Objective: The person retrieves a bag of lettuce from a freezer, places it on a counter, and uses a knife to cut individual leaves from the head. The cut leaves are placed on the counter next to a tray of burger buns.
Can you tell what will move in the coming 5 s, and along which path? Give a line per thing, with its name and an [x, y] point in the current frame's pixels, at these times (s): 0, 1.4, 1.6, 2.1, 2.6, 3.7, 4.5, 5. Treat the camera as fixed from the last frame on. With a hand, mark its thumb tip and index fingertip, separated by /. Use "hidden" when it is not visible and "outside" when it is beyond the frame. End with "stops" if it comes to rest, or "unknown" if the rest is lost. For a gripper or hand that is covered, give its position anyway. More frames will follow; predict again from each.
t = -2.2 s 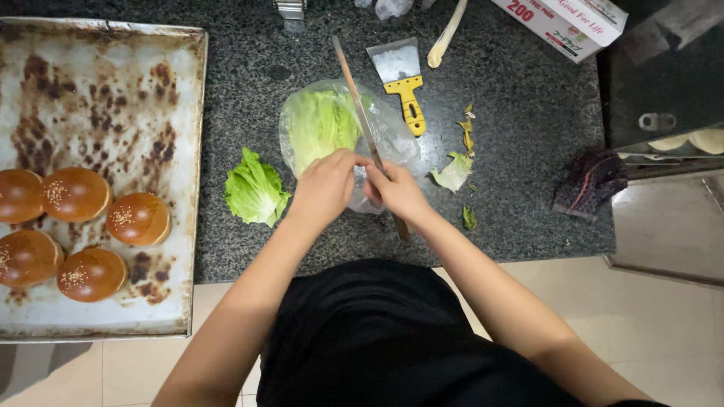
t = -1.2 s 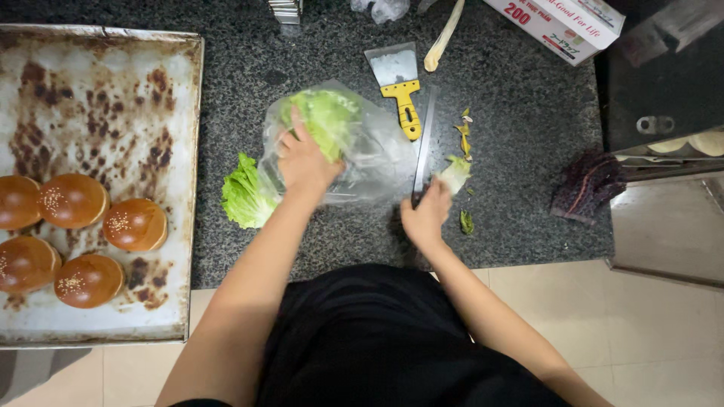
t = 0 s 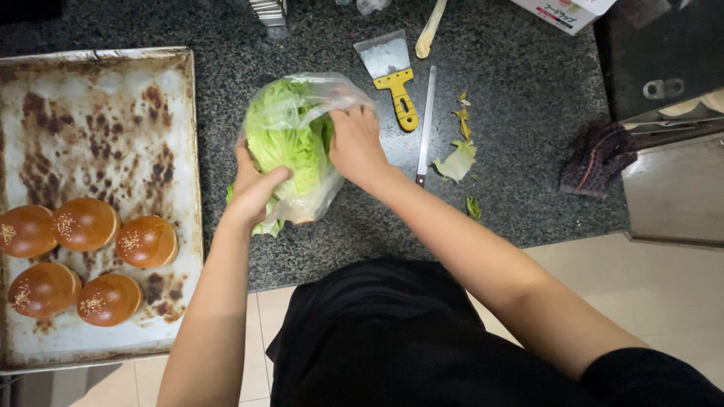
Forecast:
lettuce head in clear plastic bag: [299, 145] [315, 161] [314, 157] [310, 142] [315, 141] [315, 133] [331, 135] [345, 142]
large green lettuce leaf: hidden hidden hidden [349, 153] [348, 157] [363, 172] [416, 156] [382, 171]
left hand: [287, 171]/[248, 131] [316, 175]/[255, 134] [308, 165]/[249, 136] [306, 141]/[237, 117] [316, 138]/[248, 111] [319, 128]/[254, 103] [352, 133]/[293, 110] [369, 187]/[367, 169]
right hand: [339, 134]/[327, 99] [351, 151]/[349, 148] [368, 146]/[367, 145] [375, 150]/[370, 145] [368, 161]/[367, 157] [368, 184]/[361, 177] [441, 144]/[417, 136] [440, 141]/[397, 143]

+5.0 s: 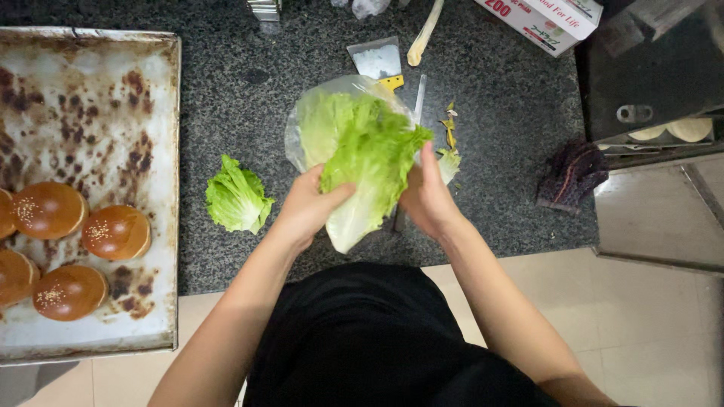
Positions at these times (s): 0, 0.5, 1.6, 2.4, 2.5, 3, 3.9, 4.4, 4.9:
long knife with wooden handle: [415, 136] [413, 141] [420, 101] [408, 90] [401, 94] [473, 97] [445, 140] [421, 128] [421, 137]
large green lettuce leaf: [369, 172] [325, 155] [346, 158] [348, 155] [342, 158] [343, 141] [371, 110] [383, 126] [386, 130]
left hand: [355, 187]/[354, 169] [320, 188]/[314, 164] [336, 183]/[341, 171] [337, 181]/[342, 169] [330, 180]/[334, 166] [331, 149]/[336, 135] [380, 121]/[377, 106] [386, 132]/[393, 138] [394, 130]/[402, 143]
right hand: [428, 146]/[386, 146] [403, 207]/[414, 188] [363, 177]/[412, 134] [363, 152]/[408, 124] [356, 169]/[406, 132] [435, 165]/[441, 168] [433, 178]/[426, 162] [424, 169]/[412, 193] [423, 175]/[415, 181]

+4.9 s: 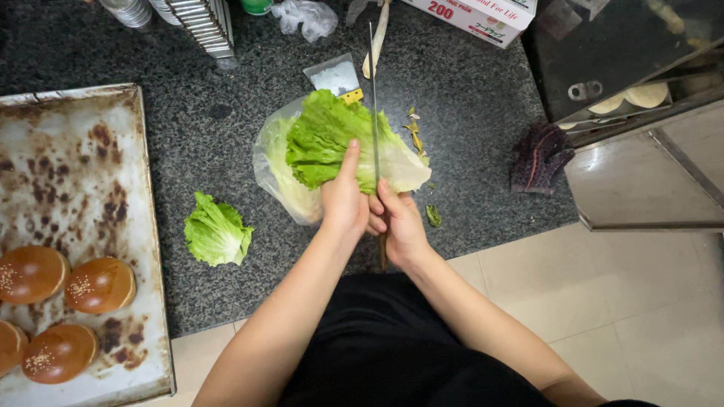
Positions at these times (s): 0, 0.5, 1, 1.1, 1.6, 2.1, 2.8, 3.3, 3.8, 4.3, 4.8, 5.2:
long knife with wooden handle: [377, 147] [376, 162] [434, 156] [438, 164] [401, 138] [305, 185] [215, 239] [214, 236] [224, 228] [251, 203] [389, 179] [392, 171]
large green lettuce leaf: [345, 145] [335, 149] [283, 187] [262, 202] [153, 235] [183, 227] [190, 230] [182, 231] [201, 224] [239, 194] [391, 174] [390, 174]
pale lettuce stem piece: hidden [382, 168] [423, 159] [423, 163] [417, 174] stops
left hand: [351, 144]/[363, 154] [354, 153]/[364, 159] [306, 198]/[299, 186] [283, 217]/[274, 208] [183, 245]/[163, 237] [201, 244]/[199, 231] [204, 246]/[203, 228] [207, 252]/[202, 233] [222, 253]/[217, 233] [250, 227]/[249, 207] [381, 199]/[387, 187] [381, 202]/[387, 186]
right hand: [386, 182]/[379, 190] [380, 184]/[374, 168] [441, 163]/[431, 173] [439, 165]/[432, 177] [403, 157]/[399, 165] [325, 215]/[316, 198] [256, 267]/[241, 248] [258, 268]/[242, 248] [264, 261]/[251, 244] [284, 244]/[278, 220] [390, 247]/[390, 228] [383, 241]/[380, 229]

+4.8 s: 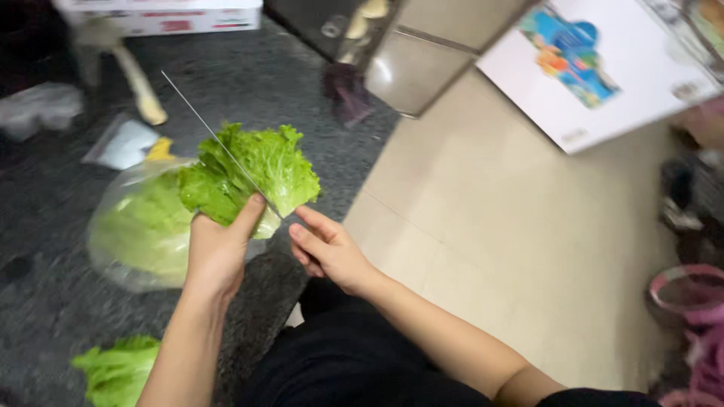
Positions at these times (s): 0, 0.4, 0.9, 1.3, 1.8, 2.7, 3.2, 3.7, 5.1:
long knife with wooden handle: [251, 181] [248, 172] [129, 225] [91, 286] [81, 348] [86, 366] [89, 389] [144, 332] [169, 316]
large green lettuce leaf: [249, 175] [248, 175] [113, 219] [69, 285] [32, 400] outside outside outside [21, 363]
small green lettuce leaf: [119, 371] [119, 371] [119, 371] [119, 371] [119, 371] [119, 371] [119, 371] [119, 371] [147, 359]
frilly lettuce leaf half: hidden hidden hidden hidden hidden [116, 334] [124, 347] [150, 309] hidden
left hand: [258, 199]/[255, 188] [261, 200]/[254, 186] [136, 247]/[121, 221] [96, 300]/[81, 282] [89, 378]/[82, 357] [130, 391]/[125, 375] [107, 398]/[91, 390] outside [147, 381]/[134, 394]
right hand: [298, 228]/[286, 217] [289, 227]/[279, 222] [184, 262]/[176, 243] [142, 304]/[129, 290] [132, 344]/[100, 368] [138, 353]/[189, 368] [137, 381]/[189, 384] [162, 332]/[195, 339] [180, 324]/[178, 323]

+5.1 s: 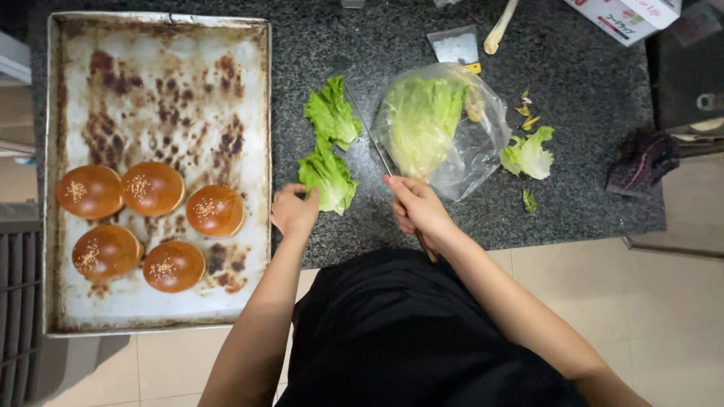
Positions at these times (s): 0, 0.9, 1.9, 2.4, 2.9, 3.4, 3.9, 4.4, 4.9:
long knife with wooden handle: [387, 170] [362, 158] [334, 166] [352, 154] [354, 148] [377, 151] [345, 149] [468, 162] [521, 144]
small green lettuce leaf: [327, 179] [341, 171] [326, 151] [344, 171] [344, 169] [297, 155] [283, 156] [336, 110] [343, 109]
narrow lettuce leaf strip: hidden hidden hidden [371, 152] [371, 146] [382, 128] [340, 105] hidden hidden
left hand: [317, 190]/[303, 188] [347, 183]/[344, 174] [331, 166]/[326, 154] [358, 179]/[353, 168] [342, 163]/[345, 159] [295, 154]/[298, 144] [281, 152]/[279, 140] [340, 126]/[306, 96] [471, 178]/[480, 166]
right hand: [391, 181]/[381, 179] [381, 181]/[363, 165] [360, 200]/[348, 179] [372, 180]/[370, 197] [375, 176]/[373, 195] [388, 160]/[385, 177] [346, 142]/[353, 167] [468, 157]/[457, 148] [511, 158]/[505, 150]

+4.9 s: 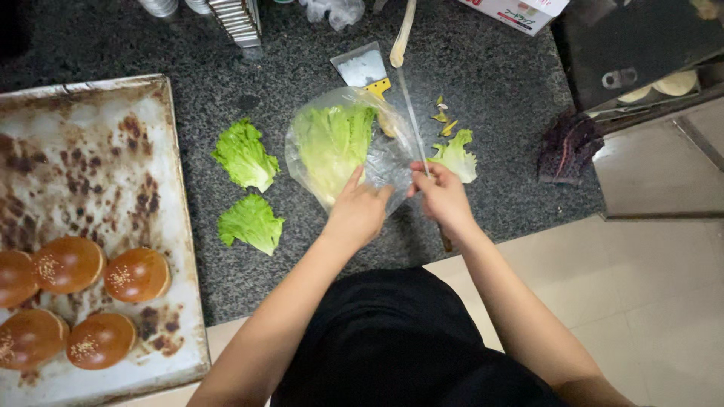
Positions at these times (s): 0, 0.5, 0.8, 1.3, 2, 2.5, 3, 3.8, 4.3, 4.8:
long knife with wooden handle: [424, 161] [380, 149] [380, 129] [384, 130] [362, 113] [377, 104] [390, 109] [446, 104] [420, 141] [391, 171]
lettuce head in clear plastic bag: [347, 150] [344, 152] [346, 150] [349, 149] [333, 153] [339, 159] [345, 159] [336, 146] [336, 149] [319, 143]
left hand: [380, 203]/[388, 189] [310, 194]/[309, 199] [321, 208]/[323, 206] [379, 162]/[312, 125] [341, 167]/[323, 143] [329, 157]/[301, 147] [354, 168]/[285, 148] [321, 171]/[304, 153] [320, 170]/[309, 151] [302, 162]/[298, 147]
right hand: [416, 177]/[412, 168] [378, 184]/[375, 173] [379, 166]/[372, 155] [387, 169]/[379, 159] [359, 152]/[362, 147] [360, 144]/[369, 140] [372, 155]/[379, 152] [416, 145]/[420, 144] [401, 158]/[411, 157] [368, 178]/[379, 187]

